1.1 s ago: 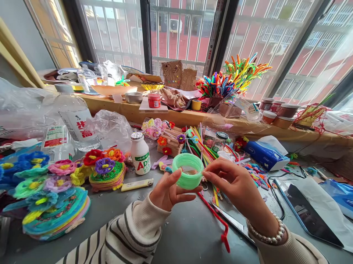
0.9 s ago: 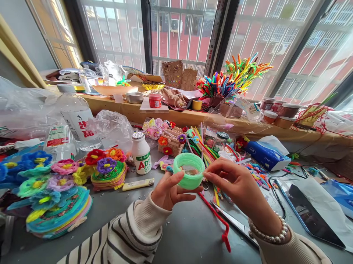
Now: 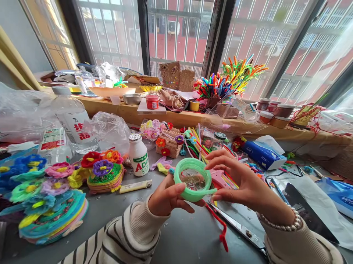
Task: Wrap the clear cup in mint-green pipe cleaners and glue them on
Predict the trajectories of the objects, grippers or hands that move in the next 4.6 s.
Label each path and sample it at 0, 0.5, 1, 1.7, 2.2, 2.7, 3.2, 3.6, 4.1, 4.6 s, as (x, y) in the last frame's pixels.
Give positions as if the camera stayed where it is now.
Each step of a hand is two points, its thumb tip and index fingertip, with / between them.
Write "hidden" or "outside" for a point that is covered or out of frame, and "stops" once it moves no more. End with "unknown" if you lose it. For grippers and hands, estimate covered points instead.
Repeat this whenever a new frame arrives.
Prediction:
clear cup wrapped in mint-green pipe cleaners: (192, 179) (196, 186) (174, 162) (174, 169) (181, 170) (190, 177) (197, 189) (202, 199) (203, 204) (202, 203)
left hand: (186, 185)/(196, 174) (189, 190)/(201, 184) (176, 172)/(169, 156) (186, 189)/(161, 158) (183, 180)/(171, 158) (184, 182)/(193, 174) (189, 194)/(201, 187) (194, 201)/(206, 197) (195, 202)/(208, 202) (194, 204)/(208, 204)
right hand: (213, 198)/(207, 173) (215, 214)/(208, 189) (213, 161)/(208, 163) (202, 170)/(200, 174) (205, 174)/(205, 177) (209, 186)/(211, 188) (216, 212)/(210, 198) (221, 227)/(212, 214) (222, 236)/(214, 224) (223, 234)/(216, 224)

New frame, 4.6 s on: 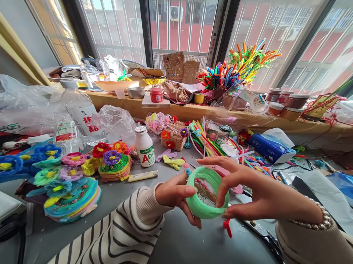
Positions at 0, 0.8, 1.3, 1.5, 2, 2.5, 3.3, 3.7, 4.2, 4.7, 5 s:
clear cup wrapped in mint-green pipe cleaners: (207, 192) (202, 173) (198, 166) (199, 167) (199, 167) (201, 168) (201, 169) (201, 168) (201, 167) (200, 169) (198, 169)
left hand: (199, 192)/(213, 193) (189, 163)/(199, 167) (199, 180)/(192, 160) (200, 180)/(192, 160) (200, 182)/(192, 160) (202, 183)/(193, 160) (202, 182)/(193, 160) (201, 183)/(193, 160) (198, 178)/(195, 160) (192, 168)/(193, 161) (195, 168)/(191, 160)
right hand: (227, 220)/(220, 212) (213, 193)/(212, 188) (208, 183)/(206, 183) (208, 183)/(207, 184) (210, 185)/(207, 183) (210, 187)/(208, 184) (209, 182)/(206, 172) (211, 182)/(204, 167) (210, 182)/(204, 165) (210, 181)/(204, 166) (206, 180)/(199, 166)

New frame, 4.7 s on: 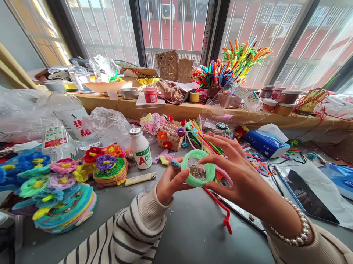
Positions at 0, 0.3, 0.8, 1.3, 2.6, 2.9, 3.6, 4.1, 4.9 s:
clear cup wrapped in mint-green pipe cleaners: (197, 168) (195, 168) (194, 167) (186, 159) (177, 156) stops
left hand: (189, 168)/(190, 160) (192, 168)/(188, 160) (194, 171)/(187, 160) (188, 163)/(177, 154) (174, 154)/(172, 154) stops
right hand: (208, 180)/(201, 165) (203, 179)/(196, 165) (203, 179)/(198, 157) (202, 174)/(205, 147) unknown

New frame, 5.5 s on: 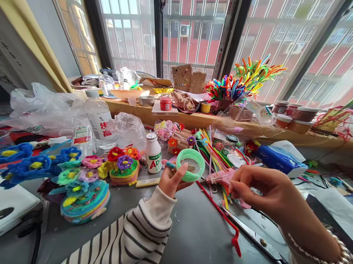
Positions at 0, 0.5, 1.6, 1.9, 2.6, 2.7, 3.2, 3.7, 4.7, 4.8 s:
clear cup wrapped in mint-green pipe cleaners: (190, 165) (191, 165) (204, 177) (206, 179) (207, 186) (207, 185) (206, 181) (204, 180) (213, 166) (213, 166)
left hand: (188, 162)/(183, 163) (189, 163)/(184, 163) (204, 179)/(197, 167) (206, 181)/(199, 169) (209, 186)/(202, 176) (209, 186)/(201, 175) (204, 177)/(199, 173) (198, 171)/(197, 170) (189, 163)/(185, 171) (188, 163)/(184, 174)
right hand: (230, 184)/(248, 202) (223, 186)/(225, 181) (217, 197)/(212, 195) (218, 198)/(214, 198) (218, 202)/(215, 204) (218, 200)/(215, 203) (216, 198)/(215, 200) (216, 198)/(214, 197) (228, 173)/(229, 177) (228, 172)/(228, 176)

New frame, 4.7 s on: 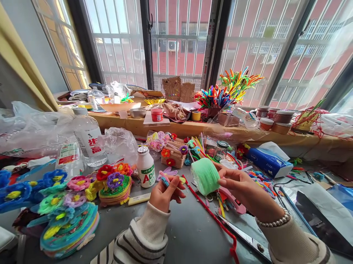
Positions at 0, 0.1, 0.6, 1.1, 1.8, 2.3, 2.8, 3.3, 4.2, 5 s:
clear cup wrapped in mint-green pipe cleaners: (205, 176) (205, 176) (205, 175) (202, 178) (201, 178) (201, 177) (200, 177) (201, 177) (203, 175) (188, 185)
left hand: (182, 176)/(179, 184) (181, 175)/(178, 187) (185, 180)/(182, 183) (182, 177)/(182, 185) (190, 185)/(181, 186) (182, 183)/(180, 185) (189, 186)/(181, 183) (189, 183)/(183, 182) (181, 176)/(178, 184) (194, 191)/(182, 171)
right hand: (219, 182)/(221, 186) (219, 181)/(220, 185) (218, 185)/(219, 187) (215, 187)/(216, 188) (214, 186)/(215, 187) (213, 185)/(214, 186) (212, 184)/(212, 186) (213, 184)/(215, 186) (216, 182)/(216, 183) (196, 200)/(198, 200)

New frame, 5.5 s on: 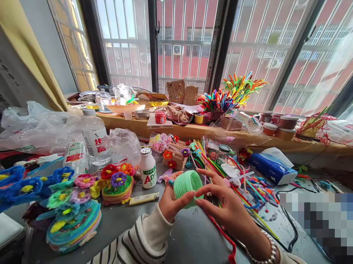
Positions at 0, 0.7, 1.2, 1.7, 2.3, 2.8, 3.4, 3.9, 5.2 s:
clear cup wrapped in mint-green pipe cleaners: (188, 188) (189, 190) (188, 189) (183, 183) (180, 180) (184, 184) (180, 178) (171, 177) (197, 191)
left hand: (192, 191)/(183, 174) (192, 191)/(183, 175) (191, 187)/(186, 175) (181, 179)/(188, 176) (169, 176)/(187, 172) (174, 189)/(184, 172) (174, 184)/(180, 164) (155, 172)/(184, 169) (203, 215)/(182, 172)
right hand: (196, 201)/(195, 200) (196, 200)/(195, 201) (201, 193)/(195, 194) (192, 203)/(199, 205) (242, 172)/(245, 193) (223, 194)/(231, 201) (255, 206)/(250, 200) (211, 246)/(200, 249) (205, 190)/(201, 170)

